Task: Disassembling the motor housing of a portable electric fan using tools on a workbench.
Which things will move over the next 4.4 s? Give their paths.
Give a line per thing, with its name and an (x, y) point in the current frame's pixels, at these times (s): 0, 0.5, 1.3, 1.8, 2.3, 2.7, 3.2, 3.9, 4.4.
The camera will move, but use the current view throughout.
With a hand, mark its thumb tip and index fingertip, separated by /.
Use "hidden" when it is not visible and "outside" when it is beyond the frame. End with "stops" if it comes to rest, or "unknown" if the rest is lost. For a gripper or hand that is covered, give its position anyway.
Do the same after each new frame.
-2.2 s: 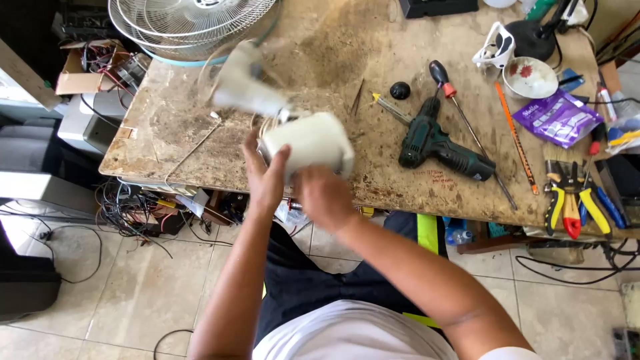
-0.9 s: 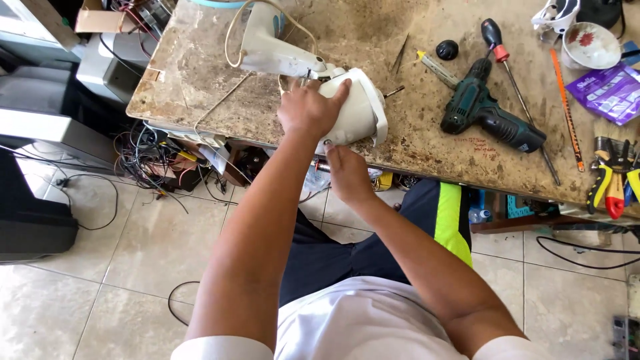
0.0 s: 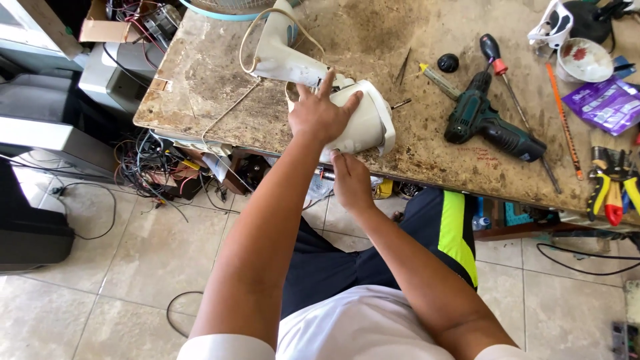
white fan motor housing with stand and cord: (355, 115) (351, 113) (353, 99) (354, 98) (350, 122) (331, 99) (336, 98) (327, 86) (323, 87)
left hand: (363, 94)/(331, 74) (349, 65)/(310, 83) (342, 47)/(300, 72) (341, 44)/(299, 71) (377, 56)/(354, 68) (380, 58)/(359, 58) (382, 51)/(348, 59) (281, 90)/(280, 88) (285, 97)/(280, 93)
right hand: (332, 154)/(331, 170) (338, 141)/(336, 172) (351, 125)/(357, 145) (346, 130)/(345, 156) (381, 168)/(384, 177) (398, 168)/(395, 173) (441, 104)/(435, 106) (431, 92)/(432, 88) (440, 96)/(443, 92)

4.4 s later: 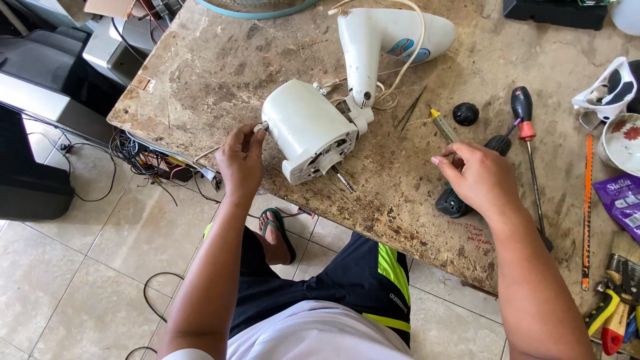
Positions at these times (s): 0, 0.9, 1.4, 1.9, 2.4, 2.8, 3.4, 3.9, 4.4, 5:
utility knife with yellow tip: (443, 127) (444, 129) (442, 106) (443, 108) (353, 190) (331, 173) (326, 165) (344, 209) (349, 221) (292, 192)
black metal tweezers: (410, 109) (410, 109) (410, 109) (424, 105) (321, 178) (214, 127) (237, 109) (322, 202) (341, 173) (363, 123)
left hand: (261, 131)/(257, 124) (262, 127)/(258, 118) (260, 123)/(254, 110) (232, 148)/(223, 137) (330, 222)/(322, 195) (243, 151)/(243, 143) (260, 122)/(256, 117) (307, 198)/(310, 199) (302, 190)/(296, 168) (300, 180)/(297, 169)
right hand: (439, 164)/(445, 158) (442, 148)/(452, 136) (432, 116)/(438, 110) (428, 120)/(437, 126) (321, 202)/(325, 197) (327, 178)/(326, 161) (321, 173)/(323, 159) (351, 198)/(338, 193) (336, 214)/(330, 208) (365, 140)/(373, 101)

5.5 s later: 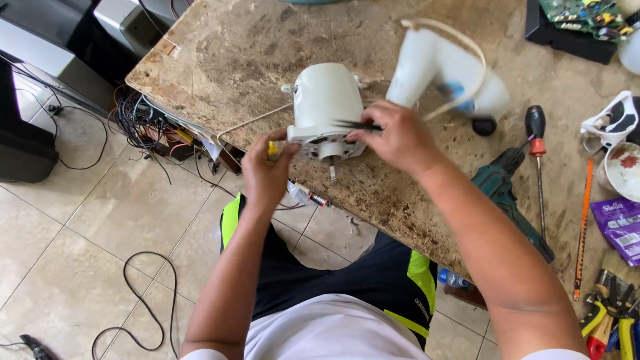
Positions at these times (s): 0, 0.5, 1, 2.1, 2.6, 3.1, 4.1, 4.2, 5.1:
white fan motor housing with stand and cord: (330, 105) (323, 108) (321, 106) (320, 106) (321, 108) (322, 115) (326, 109) stops
utility knife with yellow tip: (272, 152) (268, 158) (287, 163) (286, 152) (287, 146) (286, 145) (314, 166) (322, 159) hidden
black metal tweezers: (358, 125) (344, 120) (339, 116) (336, 115) (322, 107) (316, 113) (345, 89) (356, 98) (361, 115)
left hand: (303, 147)/(291, 135) (273, 160)/(279, 148) (298, 162)/(294, 141) (295, 152)/(291, 138) (290, 148)/(289, 138) (287, 148)/(288, 139) (318, 170)/(316, 157) (326, 164)/(323, 154) (332, 165)/(335, 156)
right hand: (348, 138)/(361, 128) (349, 127)/(348, 122) (333, 119)/(328, 113) (336, 115)/(328, 112) (329, 102)/(320, 106) (321, 107)/(315, 116) (358, 84)/(343, 85) (362, 93)/(352, 91) (372, 110)/(361, 109)

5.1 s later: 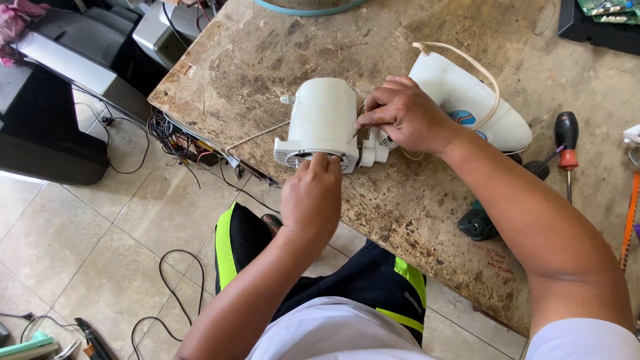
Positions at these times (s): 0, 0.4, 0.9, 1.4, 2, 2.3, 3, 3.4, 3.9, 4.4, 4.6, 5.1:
left hand: (328, 180)/(331, 171) (335, 184)/(335, 176) (341, 181)/(334, 170) (347, 182)/(341, 174) (346, 179)/(339, 173) (345, 177)/(337, 171) (323, 171)/(325, 168) (324, 167)/(325, 167) (324, 176)/(327, 167) (325, 173)/(327, 168) stops
right hand: (370, 123)/(359, 122) (369, 123)/(355, 122) (374, 122)/(360, 122) (371, 123)/(359, 123) (371, 124)/(358, 123) (370, 124)/(357, 123) (367, 123)/(354, 123) (367, 122)/(357, 128) (366, 120)/(352, 128) (363, 131)/(359, 141) (360, 132)/(359, 138) (358, 135)/(350, 135)

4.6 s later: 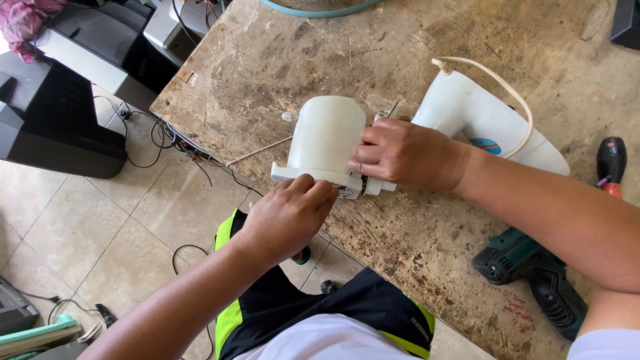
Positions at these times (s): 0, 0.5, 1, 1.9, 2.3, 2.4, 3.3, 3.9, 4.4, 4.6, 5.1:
white fan motor housing with stand and cord: (327, 140) (327, 140) (326, 139) (327, 141) (327, 140) (327, 138) (327, 138) (331, 145) (334, 146) (337, 148) (342, 188)
left hand: (322, 200)/(322, 199) (320, 199)/(319, 201) (321, 199)/(318, 204) (336, 206)/(335, 199) (321, 198)/(320, 198) (321, 197)/(320, 198) (331, 200)/(324, 201) (407, 238)/(406, 217) (277, 178)/(252, 158) (275, 183)/(286, 177) (364, 265)/(370, 233)
right hand: (362, 160)/(362, 165) (360, 162)/(352, 161) (359, 158)/(354, 165) (362, 157)/(354, 161) (356, 161)/(355, 162) (356, 160)/(355, 162) (365, 141)/(362, 145) (444, 208)/(442, 205) (394, 139)/(453, 143) (392, 131)/(441, 119) (349, 116)/(358, 64)

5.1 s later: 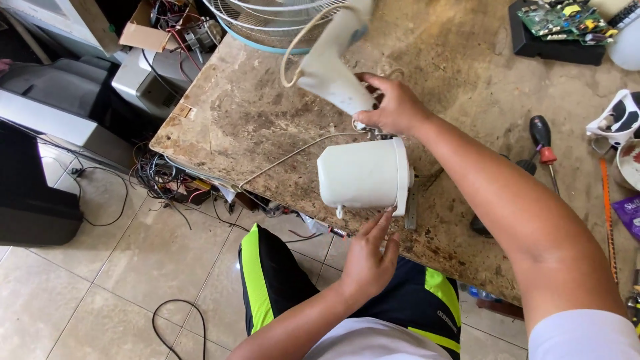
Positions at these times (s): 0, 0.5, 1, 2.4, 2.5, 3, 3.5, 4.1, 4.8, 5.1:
white fan motor housing with stand and cord: (365, 174) (351, 164) (338, 150) (343, 131) stops
left hand: (396, 236)/(392, 209) (412, 210)/(399, 171) (363, 195)/(374, 175) (369, 139)/(314, 112) (370, 145)/(323, 105) (366, 153)/(318, 102) (365, 153)/(316, 97) (362, 151)/(318, 96) (360, 149)/(317, 95) (374, 153)/(317, 104)
right hand: (356, 118)/(355, 78) (309, 133)/(283, 104) (355, 116)/(355, 107) (340, 158)/(349, 185) (329, 163)/(340, 185) (335, 175)/(342, 194) (339, 183)/(342, 200) (340, 188)/(349, 193) (336, 164)/(335, 184) (341, 176)/(347, 196)

